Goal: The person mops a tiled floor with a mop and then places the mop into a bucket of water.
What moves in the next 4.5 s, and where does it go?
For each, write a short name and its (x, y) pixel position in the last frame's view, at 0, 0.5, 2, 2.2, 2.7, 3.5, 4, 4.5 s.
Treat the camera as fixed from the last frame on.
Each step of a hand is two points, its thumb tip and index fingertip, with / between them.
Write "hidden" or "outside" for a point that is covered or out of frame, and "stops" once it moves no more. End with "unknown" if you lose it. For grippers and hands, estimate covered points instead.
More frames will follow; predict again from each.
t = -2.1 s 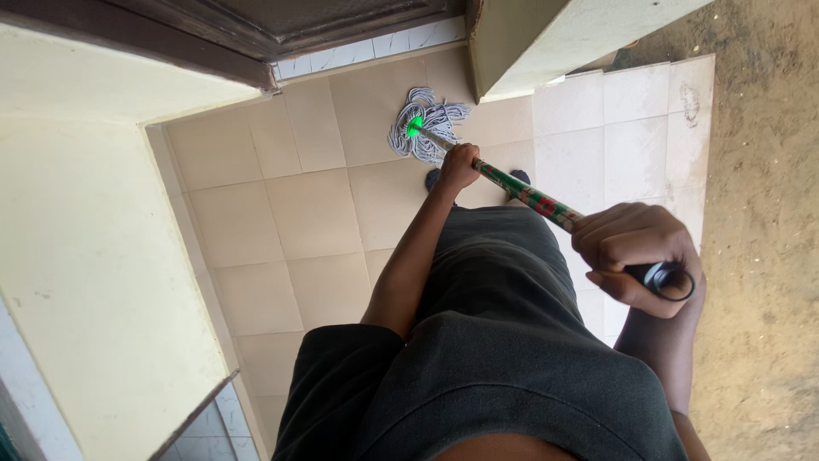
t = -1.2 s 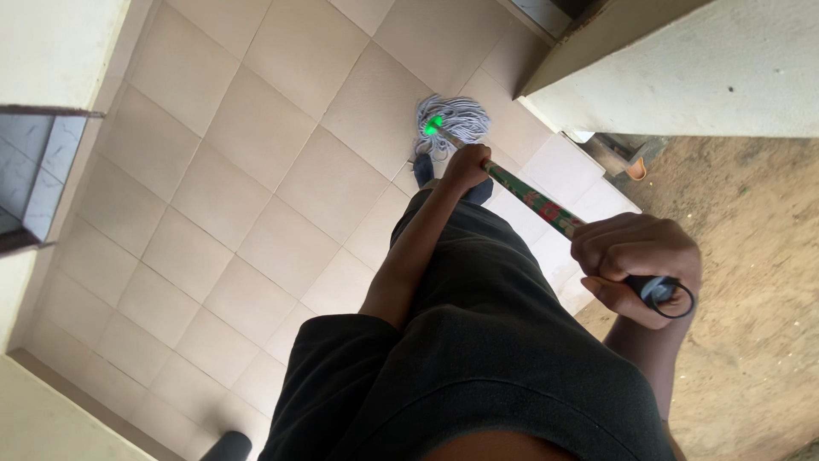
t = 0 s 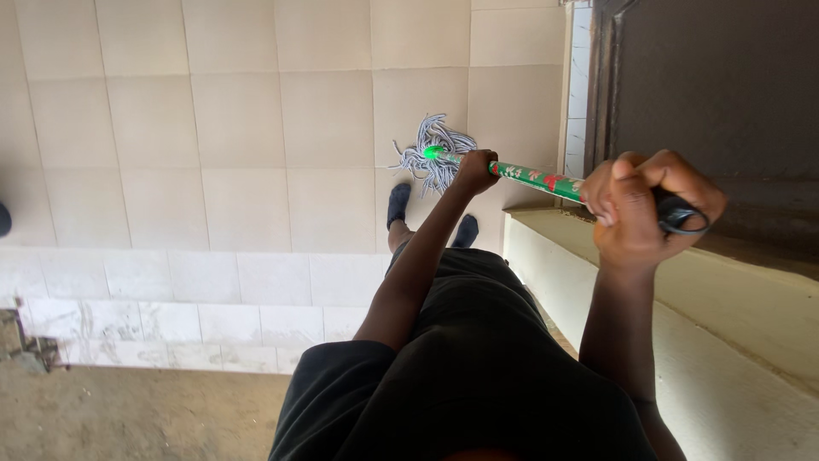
string mop with green floral handle: (509, 172) (482, 217) (395, 281) (383, 288) (429, 278) (378, 278) (391, 276) (351, 286)
left hand: (499, 169)/(495, 167) (474, 212)/(474, 211) (412, 241)/(406, 248) (394, 249)/(390, 256) (450, 243)/(445, 240) (388, 239)/(381, 239) (410, 240)/(406, 235) (365, 242)/(360, 244)
right hand: (629, 167)/(638, 205) (575, 188)/(600, 224) (431, 377)/(445, 361) (428, 367)/(435, 353) (451, 389)/(462, 380) (398, 357)/(415, 355) (390, 369)/(405, 370) (354, 376)/(365, 373)

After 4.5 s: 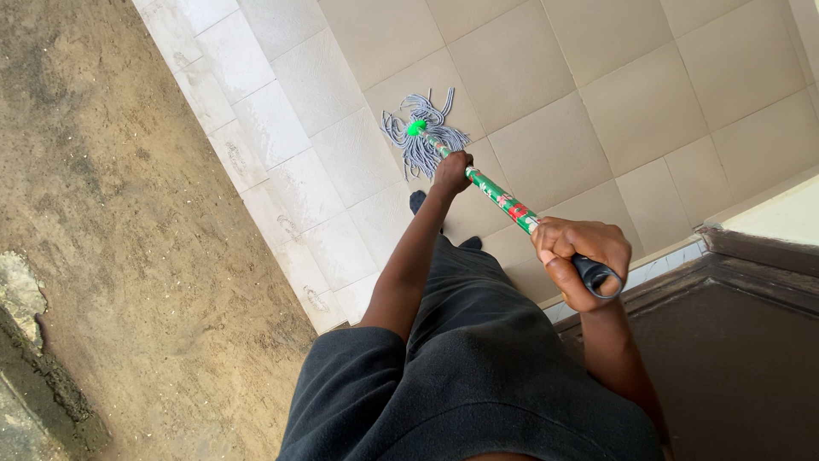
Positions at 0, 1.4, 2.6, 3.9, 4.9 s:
string mop with green floral handle: (486, 186) (530, 190) (603, 63) outside outside
left hand: (478, 171)/(472, 166) (524, 192)/(514, 189) (571, 86)/(556, 94) (552, 18)/(541, 20) outside
right hand: (549, 256)/(574, 267) (606, 261)/(637, 272) (799, 9)/outside outside outside

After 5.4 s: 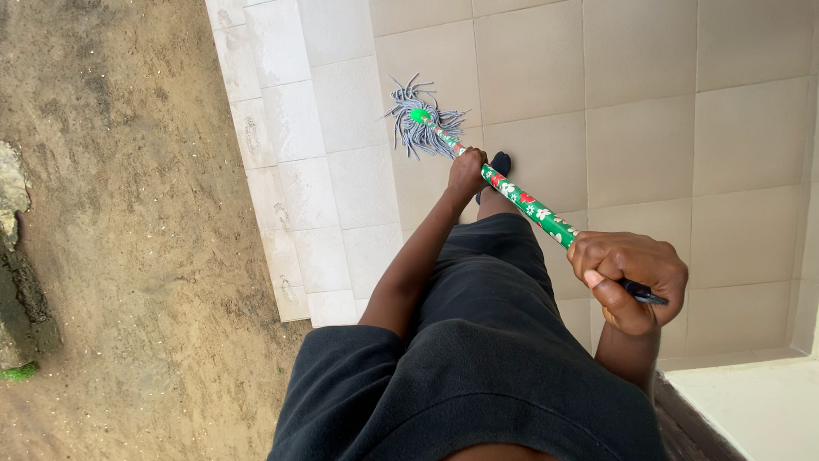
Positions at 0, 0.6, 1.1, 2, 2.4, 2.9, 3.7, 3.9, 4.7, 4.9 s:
string mop with green floral handle: (503, 186) (604, 101) (588, 49) outside outside outside outside outside outside outside
left hand: (487, 164)/(482, 165) (563, 111)/(563, 107) (538, 79)/(535, 52) (500, 24)/(491, 21) (540, 10)/(527, 13) outside outside outside outside outside
right hand: (596, 275)/(617, 294) (766, 126)/(792, 138) (778, 8)/(806, 23) outside outside outside outside outside outside outside

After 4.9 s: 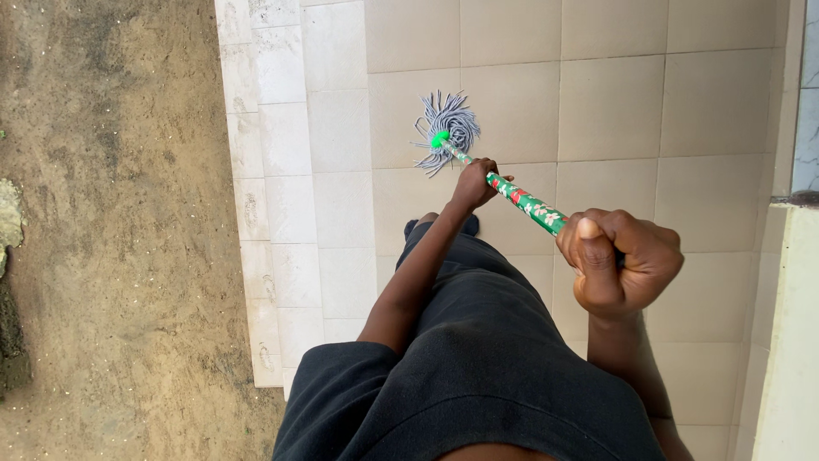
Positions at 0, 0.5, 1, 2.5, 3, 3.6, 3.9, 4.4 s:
string mop with green floral handle: (507, 190) (512, 125) (493, 112) (455, 85) (420, 110) (434, 103) (489, 117) (602, 85)
left hand: (510, 178)/(491, 178) (526, 111)/(502, 131) (516, 121)/(487, 131) (467, 101)/(456, 98) (438, 125)/(434, 125) (461, 127)/(449, 122) (499, 156)/(489, 149) (578, 121)/(560, 114)
right hand: (592, 220)/(574, 240) (698, 188)/(681, 203) (574, 84)/(574, 131) (476, 48)/(490, 85) (405, 47)/(419, 88) (402, 71)/(417, 101) (470, 60)/(498, 88) (755, 10)/(708, 59)

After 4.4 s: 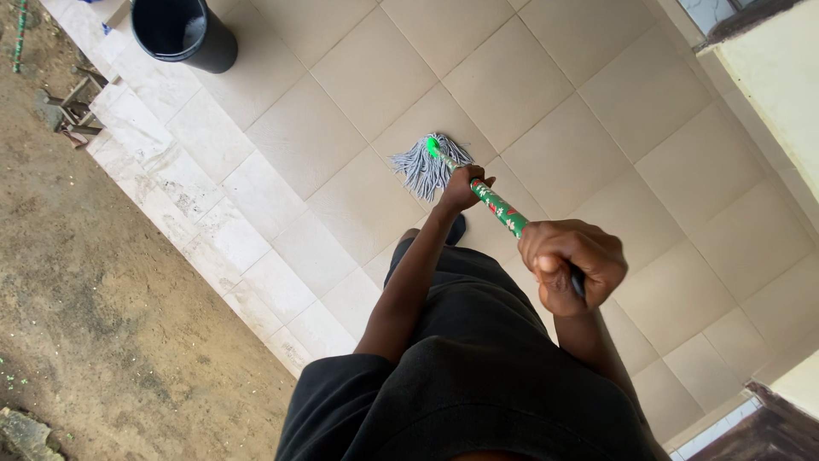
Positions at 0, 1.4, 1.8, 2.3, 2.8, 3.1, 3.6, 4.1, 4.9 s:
string mop with green floral handle: (490, 199) (492, 144) (467, 115) (455, 95) (438, 66) (450, 75) (492, 35) (544, 51) outside
left hand: (494, 182)/(476, 185) (505, 124)/(479, 135) (486, 133)/(470, 136) (469, 109)/(457, 114) (465, 92)/(454, 90) (473, 109)/(456, 106) (501, 72)/(489, 78) (526, 93)/(515, 91) (561, 58)/(553, 52)

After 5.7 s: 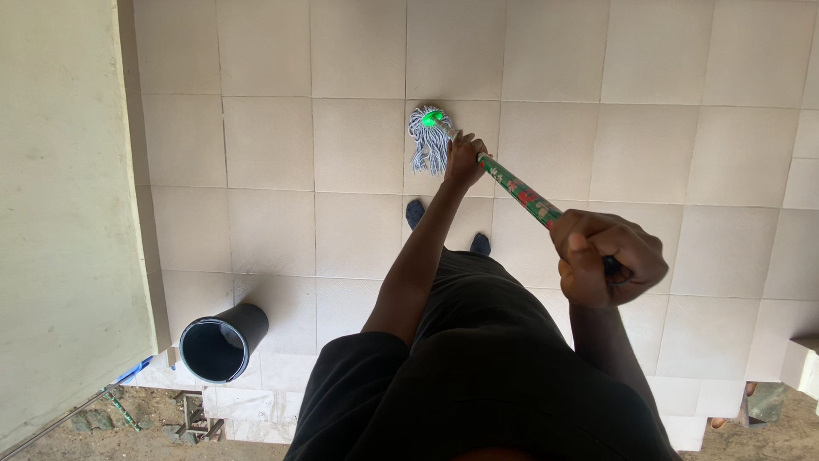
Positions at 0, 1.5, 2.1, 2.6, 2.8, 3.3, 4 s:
string mop with green floral handle: (498, 173) (698, 213) (784, 202) (757, 151) (778, 126) (792, 75) outside
left hand: (489, 156)/(483, 155) (643, 212)/(628, 203) (720, 214)/(686, 198) (677, 164)/(655, 166) (701, 148)/(677, 150) (698, 109)/(694, 113) (759, 27)/(740, 27)
right hand: (581, 231)/(598, 261) outside outside outside outside outside outside

